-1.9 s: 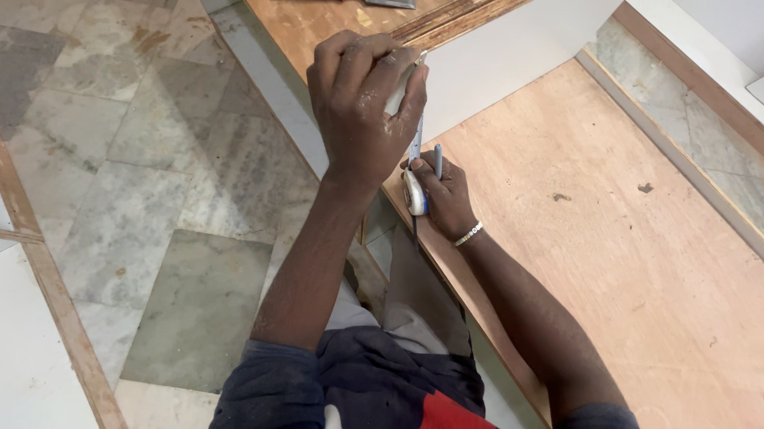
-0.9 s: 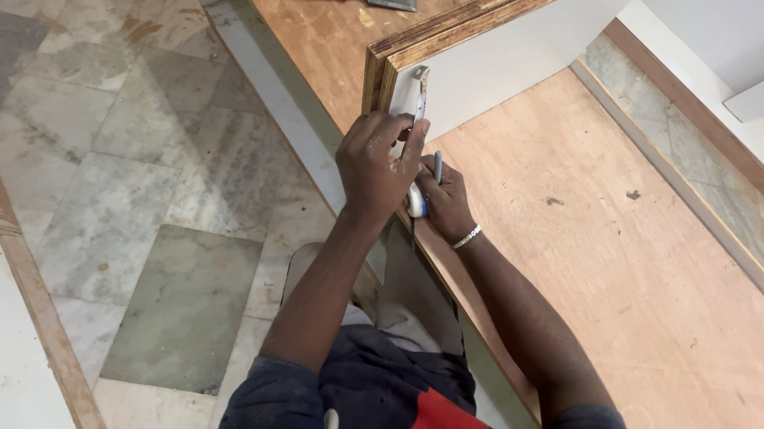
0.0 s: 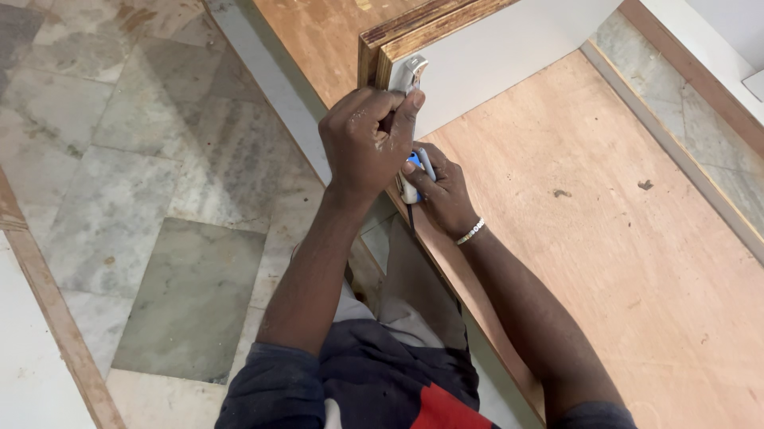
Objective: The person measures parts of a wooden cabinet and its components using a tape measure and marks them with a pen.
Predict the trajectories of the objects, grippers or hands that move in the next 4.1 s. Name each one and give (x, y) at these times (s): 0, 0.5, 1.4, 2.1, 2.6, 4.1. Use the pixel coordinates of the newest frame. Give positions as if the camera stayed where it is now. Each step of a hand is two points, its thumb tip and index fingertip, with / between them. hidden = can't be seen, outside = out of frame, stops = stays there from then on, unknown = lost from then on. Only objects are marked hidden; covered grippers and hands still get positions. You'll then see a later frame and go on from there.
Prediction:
blue and white tape measure: (412, 182) (479, 269) (528, 324) (527, 323) (513, 312) (507, 313)
gray-blue pen: (427, 166) (487, 229) (503, 271) (503, 274) (484, 263) (483, 263)
right hand: (406, 164)/(398, 152) (468, 243)/(457, 252) (515, 301)/(497, 301) (510, 318)/(489, 303) (498, 307)/(478, 298) (495, 313)/(477, 300)

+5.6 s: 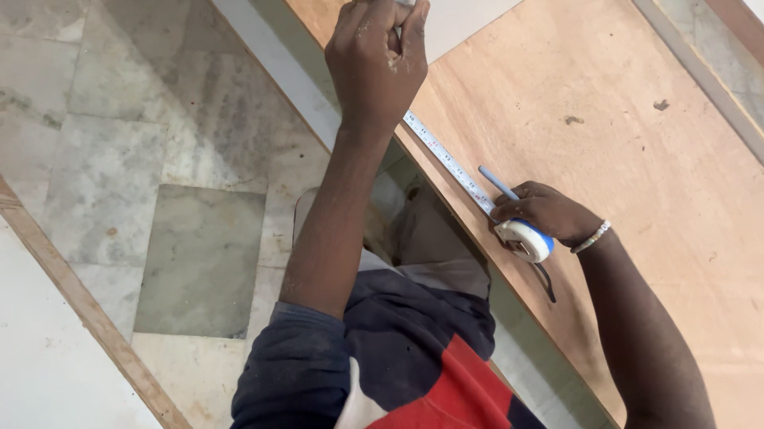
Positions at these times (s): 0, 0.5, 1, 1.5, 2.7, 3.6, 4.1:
blue and white tape measure: (525, 240) (529, 240) (527, 240) (528, 241) (527, 242) (487, 257) (422, 151)
gray-blue pen: (500, 185) (500, 186) (498, 187) (503, 189) (504, 188) (491, 200) (515, 121)
left hand: (422, 5)/(402, 28) (426, 4)/(403, 28) (424, 4)/(402, 35) (423, 4)/(403, 37) (422, 8)/(405, 33) (456, 84)/(443, 107) (447, 172)/(424, 94)
right hand: (512, 228)/(493, 220) (512, 226)/(493, 219) (502, 220)/(490, 218) (510, 229)/(493, 217) (509, 232)/(492, 216) (472, 215)/(456, 215) (458, 121)/(444, 111)

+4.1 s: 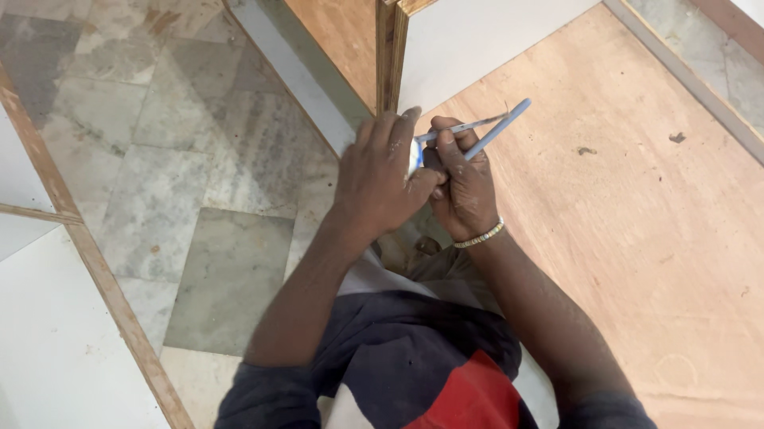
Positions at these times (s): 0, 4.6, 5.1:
gray-blue pen: (495, 131) (441, 107) (443, 112)
right hand: (446, 132)/(435, 124) (422, 110)/(432, 109) (425, 114)/(430, 109)

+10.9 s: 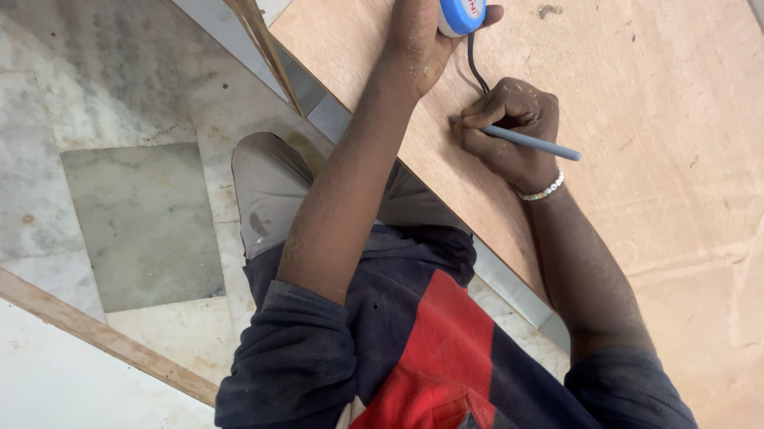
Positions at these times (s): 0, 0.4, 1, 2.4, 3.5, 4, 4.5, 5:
blue and white tape measure: hidden hidden (462, 11) (472, 47) (467, 49) (475, 59) (475, 69) (473, 67)
gray-blue pen: (523, 139) (530, 139) (527, 140) (544, 122) (534, 134) (582, 97) (576, 109) (568, 108)
right hand: (459, 128)/(476, 129) (465, 127)/(482, 129) (465, 124)/(484, 128) (475, 116)/(499, 122) (473, 113)/(494, 118) (538, 67)/(526, 74) (519, 71)/(517, 84) (510, 73)/(511, 84)

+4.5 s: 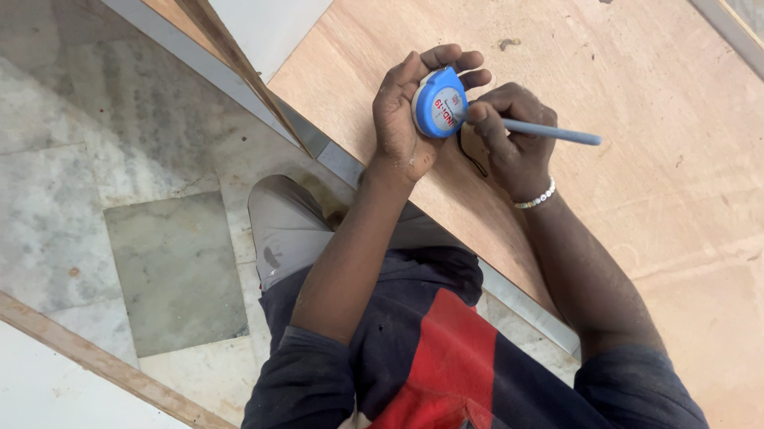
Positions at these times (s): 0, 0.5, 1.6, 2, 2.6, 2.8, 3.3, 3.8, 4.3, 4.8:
blue and white tape measure: (441, 104) (441, 102) (431, 44) (442, 50) (441, 78) (443, 83) (450, 69) (445, 60) (461, 34) (465, 49)
gray-blue pen: (534, 129) (527, 128) (453, 37) (464, 21) (462, 10) (463, 16) (459, 5) outside (497, 1) outside
left hand: (407, 58)/(456, 53) (434, 61)/(455, 49) outside outside (480, 19)/(479, 27) (476, 20)/(480, 33) (479, 6)/(483, 17) outside (509, 10)/(510, 6) outside
right hand: (477, 101)/(481, 112) (472, 104)/(476, 113) (478, 85)/(472, 48) (470, 90)/(469, 68) (466, 81)/(476, 65) (474, 82)/(464, 83) (468, 76)/(477, 71) (489, 61)/(495, 69) (480, 71)/(489, 77) (476, 71)/(458, 72)

